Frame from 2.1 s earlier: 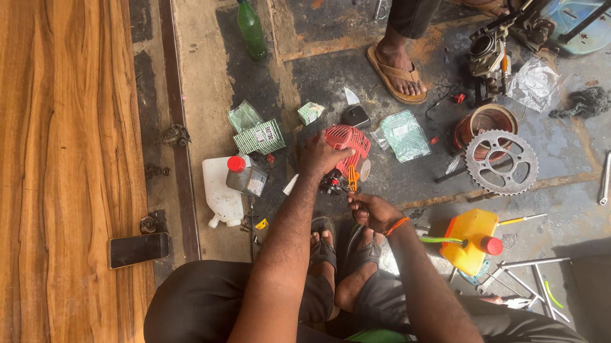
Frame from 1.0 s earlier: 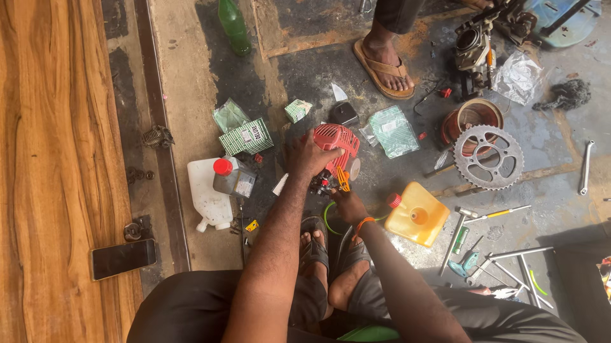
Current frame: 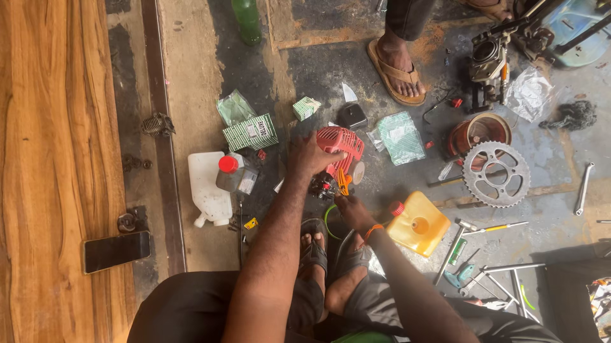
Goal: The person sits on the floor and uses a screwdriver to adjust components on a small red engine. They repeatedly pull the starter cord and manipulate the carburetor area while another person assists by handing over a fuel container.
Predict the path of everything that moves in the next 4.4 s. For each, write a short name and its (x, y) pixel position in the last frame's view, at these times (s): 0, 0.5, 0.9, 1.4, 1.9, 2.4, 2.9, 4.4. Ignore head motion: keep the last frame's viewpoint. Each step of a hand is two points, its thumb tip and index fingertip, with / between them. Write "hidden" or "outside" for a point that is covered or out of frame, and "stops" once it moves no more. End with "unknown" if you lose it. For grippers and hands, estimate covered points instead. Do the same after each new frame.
small red engine: (337, 159) (335, 185) (337, 187) (339, 186) (338, 183) (339, 181) (342, 184) (352, 187)
yellow fuel tank with hoses: (418, 224) (418, 224) (418, 224) (418, 224) (418, 224) (418, 224) (418, 224) (513, 316)
left hand: (344, 156)/(312, 129) (339, 169)/(332, 163) (353, 215)/(332, 155) (343, 214)/(329, 153) (345, 209)/(328, 149) (343, 211)/(330, 151) (356, 194)/(335, 149) (363, 174)/(328, 154)
right hand: (339, 204)/(338, 201) (329, 223)/(329, 218) (318, 220)/(320, 210) (319, 217)/(325, 214) (319, 216)/(319, 210) (326, 214)/(325, 213) (411, 209)/(400, 205) (534, 184)/(526, 178)

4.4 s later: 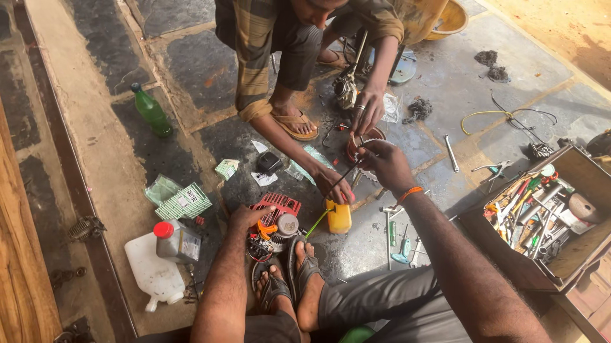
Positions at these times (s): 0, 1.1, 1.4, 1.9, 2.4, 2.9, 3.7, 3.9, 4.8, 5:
small red engine: (272, 224) (269, 210) (232, 173) (223, 160) (291, 202) (298, 217) (294, 216) (292, 213) (265, 211) (287, 219)
metal sprocket stand: (370, 168) (370, 168) (370, 168) (370, 168) (370, 168) (370, 168) (370, 168) (373, 157) (335, 228) (335, 228)
green-handled screwdriver: hidden (349, 289) (351, 292) (354, 298) (357, 304) (357, 297) (356, 286) stops
yellow fuel tank with hoses: (338, 213) (381, 202) (381, 202) (381, 202) (381, 202) (381, 202) hidden hidden hidden hidden
left hand: (273, 207)/(241, 206) (272, 204)/(246, 194) (240, 167)/(194, 155) (227, 152)/(172, 137) (288, 191)/(265, 183) (307, 216)/(269, 202) (305, 212)/(268, 193) (302, 214)/(264, 194) (267, 212)/(233, 204) (276, 220)/(261, 207)
right hand: (359, 150)/(358, 151) (357, 315)/(363, 289) (351, 331)/(336, 287) outside/(357, 305) outside/(355, 315) (348, 335)/(352, 306) (351, 212)/(364, 189) (359, 189)/(372, 158) (383, 270)/(393, 238) (392, 301)/(390, 268)

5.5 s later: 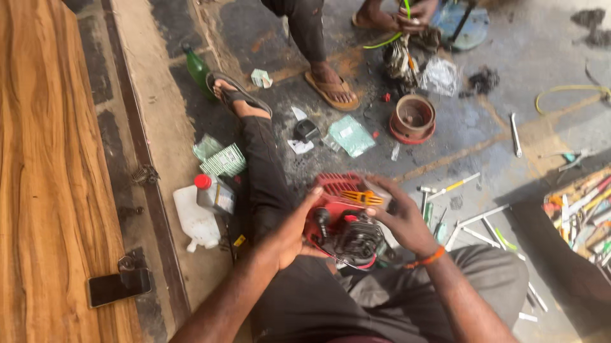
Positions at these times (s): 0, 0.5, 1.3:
small red engine: (346, 219) (361, 209) (361, 191)
left hand: (316, 189)/(330, 198) (337, 183)/(332, 170) (326, 168)/(332, 173)
right hand: (369, 206)/(371, 175) (369, 215)/(356, 202) (407, 194)/(395, 207)

